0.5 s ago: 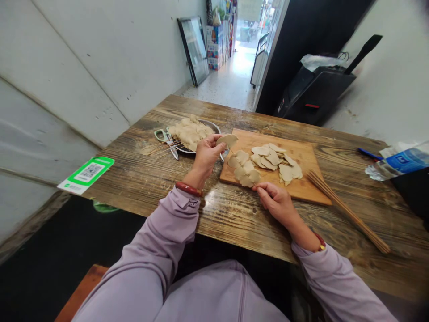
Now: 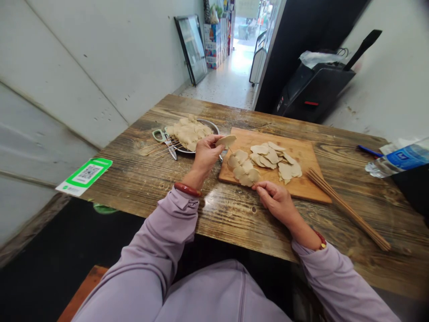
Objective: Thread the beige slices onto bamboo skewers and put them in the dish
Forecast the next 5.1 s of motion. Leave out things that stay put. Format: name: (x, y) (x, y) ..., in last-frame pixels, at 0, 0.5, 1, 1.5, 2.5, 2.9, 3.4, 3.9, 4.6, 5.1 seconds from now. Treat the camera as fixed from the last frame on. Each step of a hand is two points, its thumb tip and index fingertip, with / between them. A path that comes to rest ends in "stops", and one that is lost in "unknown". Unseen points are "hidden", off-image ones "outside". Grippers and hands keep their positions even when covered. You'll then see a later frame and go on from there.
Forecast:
left hand: (228, 147)/(227, 140) (226, 147)/(226, 139) (229, 147)/(229, 141) (232, 149)/(229, 141) (228, 142)/(224, 143) (229, 143)/(224, 144) (230, 146)/(226, 146) (228, 144)/(225, 144) (226, 144)/(222, 143) (224, 137)/(224, 140)
right hand: (257, 188)/(252, 190) (258, 188)/(253, 190) (257, 188)/(253, 190) (258, 187)/(253, 188) (257, 187)/(253, 189) (257, 187)/(253, 188) (257, 186)/(253, 188) (253, 186)/(249, 188) (249, 186)/(246, 189) (248, 183)/(245, 187)

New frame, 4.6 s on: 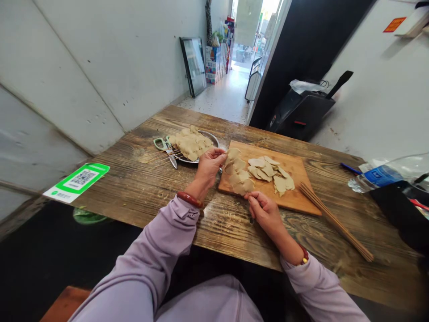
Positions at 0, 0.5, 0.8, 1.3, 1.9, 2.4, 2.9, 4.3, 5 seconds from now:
bamboo skewer loaded with beige slices: (238, 174) (239, 174) (241, 173) (241, 172) (231, 155) (228, 153) (230, 152) (221, 162) (224, 162)
left hand: (228, 156)/(225, 155) (227, 150)/(227, 152) (237, 158)/(234, 160) (234, 156)/(232, 157) (236, 155)/(236, 157) (234, 153)/(234, 155) (238, 156)/(237, 158) (219, 143)/(217, 144) (225, 147)/(221, 148)
right hand: (248, 197)/(244, 200) (248, 194)/(244, 197) (250, 192)/(246, 195) (249, 192)/(245, 195) (234, 177)/(231, 180) (232, 183)/(228, 189) (234, 183)/(230, 190) (230, 189)/(228, 197) (232, 188)/(229, 196)

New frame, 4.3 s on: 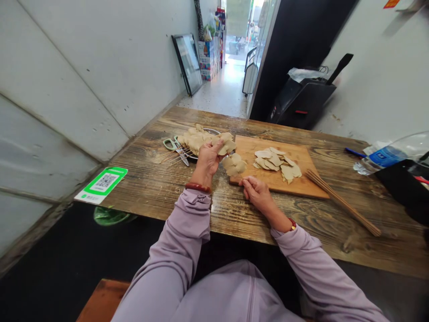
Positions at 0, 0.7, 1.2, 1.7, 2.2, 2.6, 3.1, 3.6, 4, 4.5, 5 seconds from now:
bamboo skewer loaded with beige slices: (231, 156) (233, 155) (236, 153) (235, 151) (241, 140) (212, 131) (200, 142) (200, 143) hidden hidden hidden
bundle of bamboo skewers: (343, 203) (343, 203) (343, 203) (343, 203) (343, 203) (343, 203) (343, 203) (343, 203) (343, 203) (341, 197) (341, 193)
left hand: (227, 137)/(225, 139) (233, 140)/(229, 142) (230, 138)/(234, 140) (236, 143)/(237, 147) (255, 163)/(248, 172) (204, 149)/(205, 152) (188, 154)/(191, 155) (188, 154)/(189, 154) (238, 154)/(236, 152) (279, 167)/(279, 168) (295, 165)/(298, 163)
right hand: (241, 179)/(240, 187) (243, 178)/(241, 186) (245, 175)/(242, 183) (244, 180)/(243, 182) (243, 169)/(239, 170) (238, 176)/(234, 173) (234, 179)/(230, 175) (232, 180)/(228, 175) (255, 169)/(250, 164) (318, 180)/(320, 175) (311, 179)/(307, 176)

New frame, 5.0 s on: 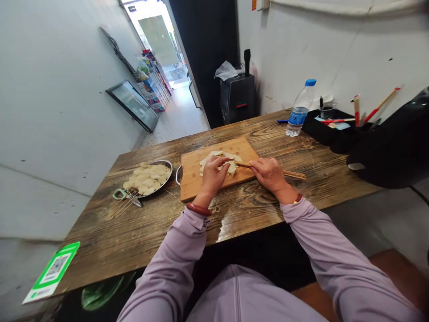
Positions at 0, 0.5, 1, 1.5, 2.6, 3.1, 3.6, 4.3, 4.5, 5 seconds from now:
bundle of bamboo skewers: (270, 169) (266, 175) (265, 175) (280, 171) (285, 172) stops
single bamboo skewer: hidden hidden hidden (181, 167) (220, 160) (235, 161) (238, 189) stops
thin beige slice: hidden hidden hidden hidden (204, 163) (203, 163) (203, 170) (199, 174) stops
left hand: (228, 164)/(230, 161) (233, 172)/(232, 174) (233, 174)/(233, 174) (163, 181)/(166, 187) (207, 163)/(207, 161) (203, 164)/(200, 163) (204, 172)/(200, 168) (204, 175)/(200, 173) stops
right hand: (250, 168)/(249, 165) (248, 174)/(246, 171) (246, 173)/(246, 172) (262, 162)/(260, 160) (234, 167)/(226, 164) (233, 163)/(228, 162) (222, 177)/(224, 179) (224, 189)/(216, 186) stops

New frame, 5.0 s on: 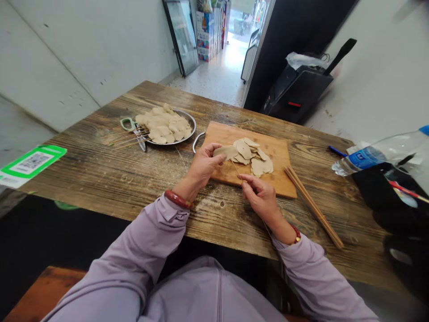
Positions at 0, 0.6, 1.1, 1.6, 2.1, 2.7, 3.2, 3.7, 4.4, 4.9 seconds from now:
left hand: (228, 157)/(225, 150) (230, 157)/(226, 150) (228, 156)/(226, 149) (228, 159)/(231, 152) (232, 160)/(232, 151) (235, 159)/(231, 156) (238, 160)/(228, 166) (237, 158)/(230, 163) stops

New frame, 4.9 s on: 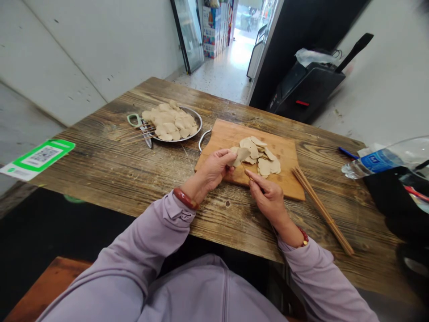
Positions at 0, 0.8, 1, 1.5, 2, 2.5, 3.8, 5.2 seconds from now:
single bamboo skewer: (259, 199) (260, 198) (260, 198) (260, 198) (259, 197) (259, 197) (251, 198) (247, 194)
right hand: (250, 183)/(242, 171) (250, 182)/(243, 171) (250, 182)/(242, 172) (250, 182)/(242, 172) (250, 182)/(242, 171) (249, 180)/(243, 174) (242, 175)/(241, 179) (239, 176)/(236, 180)

